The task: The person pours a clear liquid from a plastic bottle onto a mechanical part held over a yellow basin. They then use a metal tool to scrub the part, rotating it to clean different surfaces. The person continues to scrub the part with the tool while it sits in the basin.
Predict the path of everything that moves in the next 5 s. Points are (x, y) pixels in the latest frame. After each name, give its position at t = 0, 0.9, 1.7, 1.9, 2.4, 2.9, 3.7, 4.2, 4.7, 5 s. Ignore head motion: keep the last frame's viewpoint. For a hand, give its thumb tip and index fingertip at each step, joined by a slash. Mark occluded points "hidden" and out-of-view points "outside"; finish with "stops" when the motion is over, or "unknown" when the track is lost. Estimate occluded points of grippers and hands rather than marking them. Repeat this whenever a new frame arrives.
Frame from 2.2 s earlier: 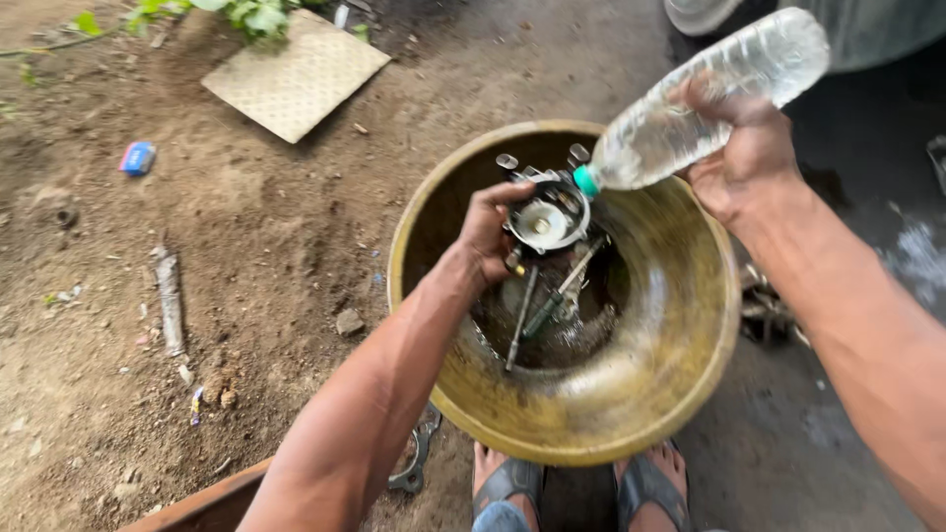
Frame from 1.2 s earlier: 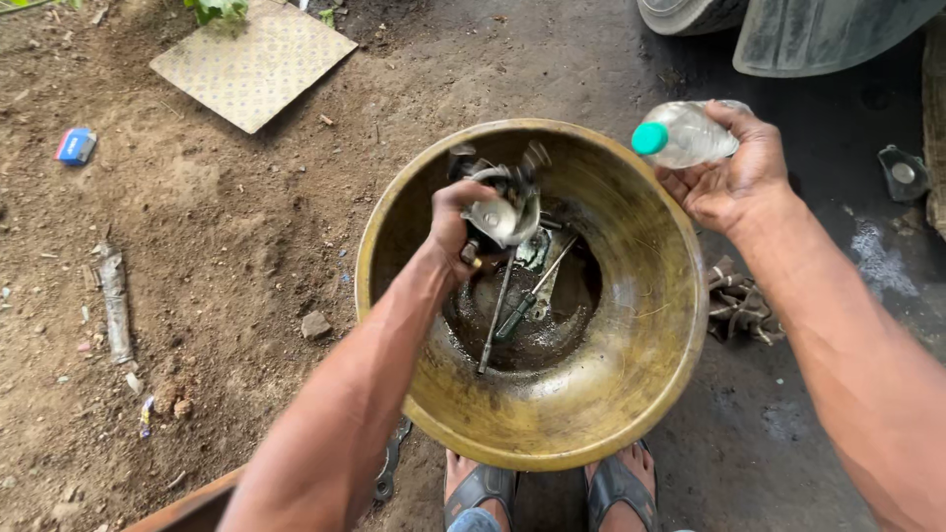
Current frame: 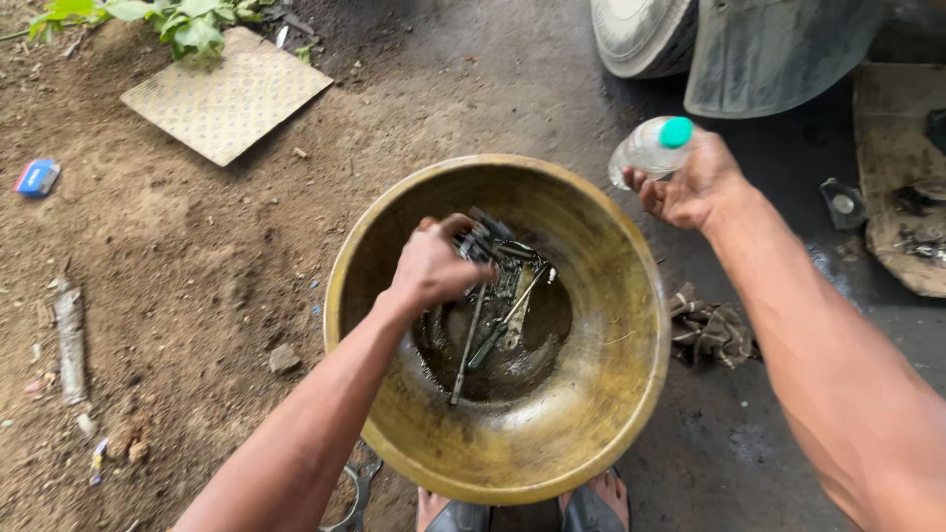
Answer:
clear plastic bottle with green cap: (650, 152) (631, 172) stops
metal pump housing with pipe fittings: (479, 244) (440, 226) (429, 228) (428, 220) (429, 248) (444, 255) (447, 259) (453, 266) (443, 274) (445, 278)
small metal scrubbing brush: hidden (448, 278) (448, 278) (448, 278) (481, 260) (514, 242) (481, 243) (479, 249) (516, 255) (498, 265)
T-handle socket wrench: (471, 332) (471, 332) (452, 328) (466, 324) stops
left hand: (485, 275)/(468, 226) (465, 232)/(446, 211) (451, 233)/(432, 214) (448, 227)/(430, 210) (409, 213)/(446, 223) (437, 215)/(462, 239) (451, 239)/(453, 239) (454, 250)/(463, 255) (414, 246)/(456, 249) (438, 253)/(454, 264)
right hand: (670, 125)/(626, 151) (675, 175)/(673, 187) (516, 282)/(516, 287) (463, 277)/(474, 247) (539, 267)/(510, 254) (524, 253)/(537, 250) (484, 262)/(500, 262) (488, 271)/(498, 254) (526, 264)/(538, 263) (506, 282)/(518, 287)

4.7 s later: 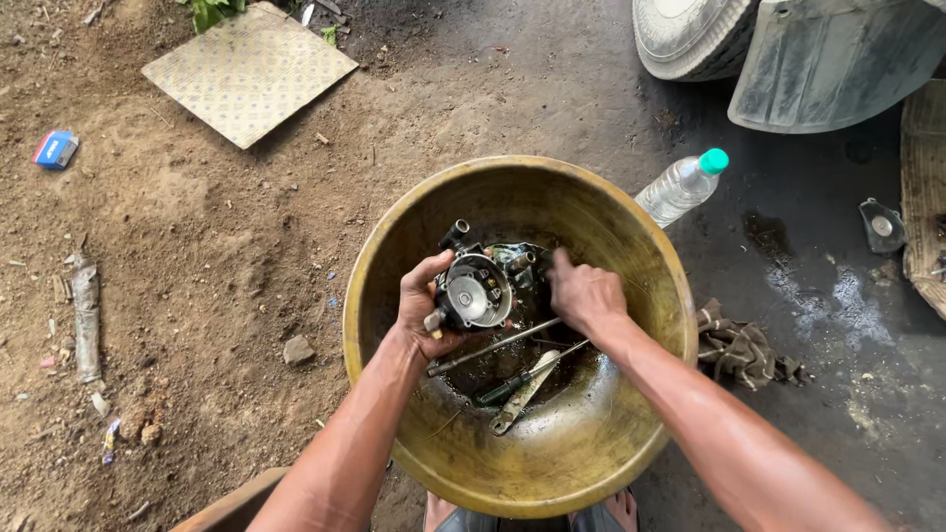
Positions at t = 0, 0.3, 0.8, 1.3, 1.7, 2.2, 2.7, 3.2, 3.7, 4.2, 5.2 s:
metal pump housing with pipe fittings: (475, 285) (473, 286) (497, 311) (493, 307) (487, 298) (488, 300) (490, 302) (489, 293) (486, 290) (495, 280) (507, 286)
small metal scrubbing brush: (548, 266) (533, 280) (525, 285) hidden hidden hidden hidden (522, 273) (510, 261) (546, 248) (529, 246)
left hand: (446, 254)/(488, 259) (468, 260)/(483, 271) (504, 290)/(499, 285) (510, 275)/(474, 272) (501, 275)/(482, 287) (506, 270)/(487, 283) (505, 272)/(474, 268) (507, 269)/(487, 285) (501, 275)/(488, 284) (508, 286)/(472, 267) (520, 306)/(508, 273)
right hand: (554, 272)/(566, 272) (536, 293)/(547, 298) (520, 291)/(533, 287) (515, 291)/(521, 282) (506, 287)/(513, 283) (507, 289)/(514, 286) (503, 295)/(513, 299) (520, 281)/(530, 282) (504, 263)/(513, 270) (548, 256)/(556, 259) (531, 257)/(541, 256)

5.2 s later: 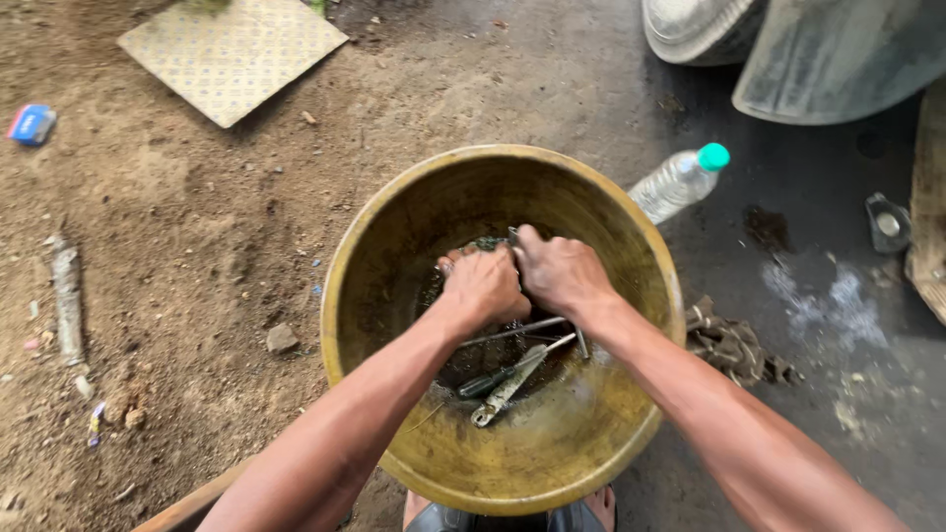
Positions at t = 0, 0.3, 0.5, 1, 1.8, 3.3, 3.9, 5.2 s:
metal pump housing with pipe fittings: (495, 278) (498, 275) (495, 274) (495, 274) (490, 275) (491, 289) (506, 299) (508, 287)
small metal scrubbing brush: (516, 239) (519, 247) (510, 239) (518, 235) (501, 246) (501, 257) (516, 255) (583, 229)
left hand: (508, 299)/(496, 264) (503, 300)/(493, 263) (494, 301)/(490, 280) (496, 304)/(489, 268) (490, 305)/(486, 268) (496, 296)/(484, 289) (498, 322)/(492, 301) (469, 313)/(481, 260)
right hand: (520, 248)/(531, 248) (526, 261)/(538, 265) (511, 244)/(522, 238) (523, 244)/(536, 242) (518, 250)/(520, 245) (500, 265)/(513, 261) (515, 255)/(528, 256) (582, 222)/(594, 239)

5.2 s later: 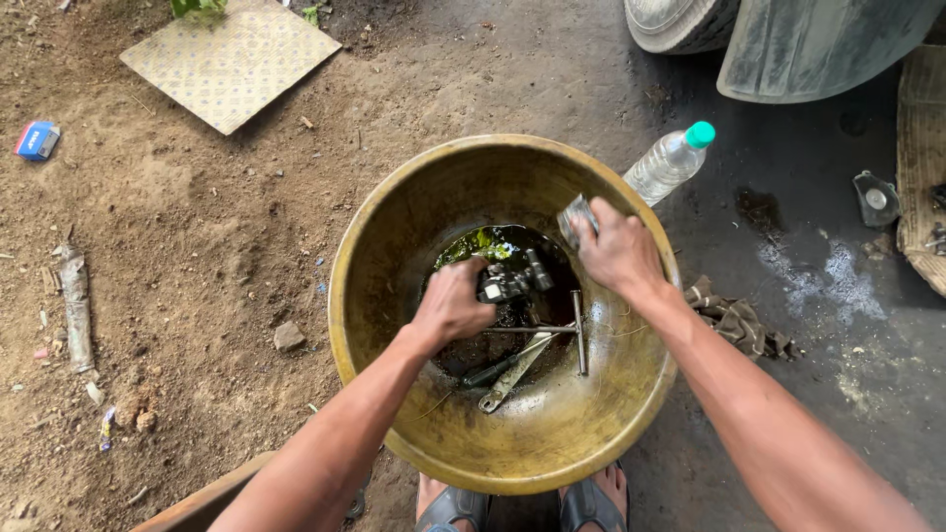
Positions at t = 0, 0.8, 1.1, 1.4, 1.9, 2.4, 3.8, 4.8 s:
metal pump housing with pipe fittings: (507, 282) (506, 279) (503, 286) (502, 286) (501, 288) (499, 288) (494, 269) (484, 306)
small metal scrubbing brush: (576, 222) (529, 256) (523, 259) (524, 278) (521, 264) (527, 283) (519, 268) (544, 262)
left hand: (470, 309)/(480, 258) (509, 289)/(495, 284) (509, 298)/(500, 264) (509, 295)/(511, 253) (500, 295)/(502, 264) (513, 299)/(498, 269) (502, 283)/(506, 256) (446, 266)/(472, 258)
right hand: (575, 215)/(587, 231) (530, 263)/(543, 261) (524, 265)/(528, 268) (524, 283)/(531, 281) (519, 271)/(529, 271) (529, 294)/(530, 288) (522, 268)/(526, 276) (549, 275)/(560, 270)

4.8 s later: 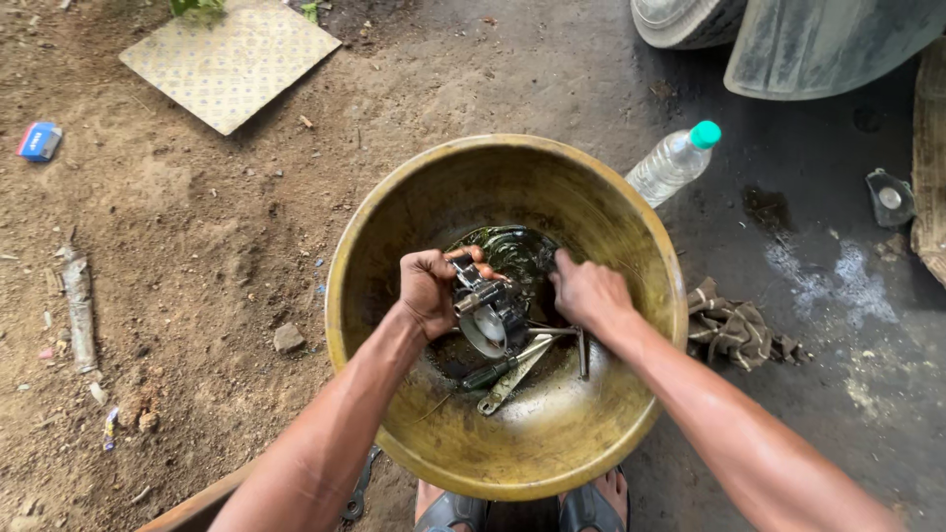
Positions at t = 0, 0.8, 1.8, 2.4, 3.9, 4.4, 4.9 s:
metal pump housing with pipe fittings: (486, 306) (503, 329) (497, 317) (507, 316) (522, 261) (522, 253) (520, 253)
small metal scrubbing brush: (550, 260) (513, 276) (557, 265) (516, 275) (536, 266) stops
left hand: (448, 265)/(475, 257) (474, 231)/(521, 270) (489, 260)/(490, 270) (507, 254)/(506, 281) (522, 298)/(497, 238) (524, 277)/(497, 239) (509, 277)/(497, 243)
right hand: (554, 274)/(566, 268) (529, 273)/(506, 261) (570, 273)/(571, 261) (541, 271)/(510, 262) (539, 275)/(550, 273) (555, 264)/(551, 255) (552, 258)/(548, 246)

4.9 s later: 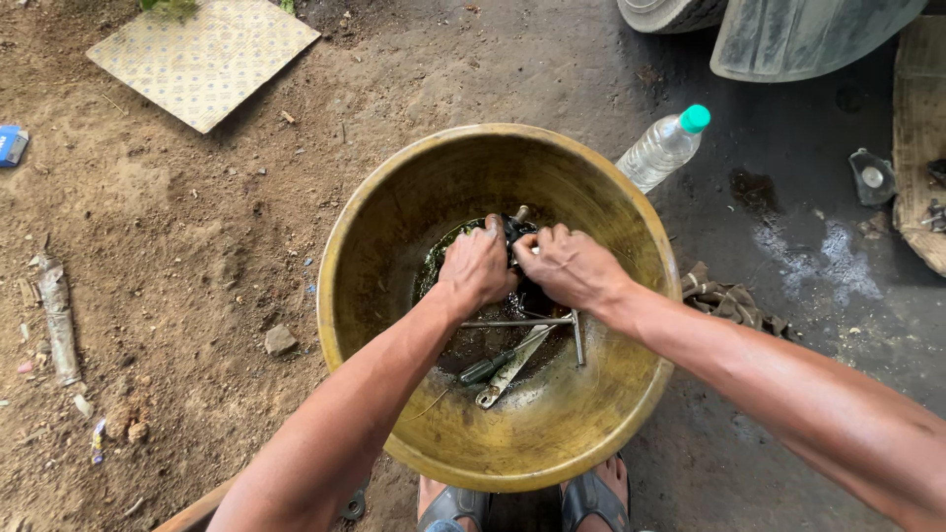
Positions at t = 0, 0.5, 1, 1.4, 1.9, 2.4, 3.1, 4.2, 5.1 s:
metal pump housing with pipe fittings: (511, 244) (512, 242) (501, 235) (490, 253) (488, 258) stops
small metal scrubbing brush: (525, 250) (524, 249) (553, 234) (526, 253) (507, 260) (506, 265) (510, 262) (507, 257) (534, 265)
left hand: (501, 268)/(488, 234) (508, 269)/(488, 237) (508, 262)/(473, 231) (496, 291)/(466, 255) (491, 292)/(464, 270) (492, 293)/(464, 258) (495, 293)/(465, 263) (490, 292)/(464, 261) (482, 291)/(461, 261)
right hand: (544, 248)/(540, 235) (534, 262)/(540, 256) (561, 244)/(575, 244) (534, 264)/(543, 263) (509, 267)/(523, 264) (512, 272)/(518, 269) (513, 266)/(511, 254) (511, 270)/(516, 265) (540, 273)/(544, 266)

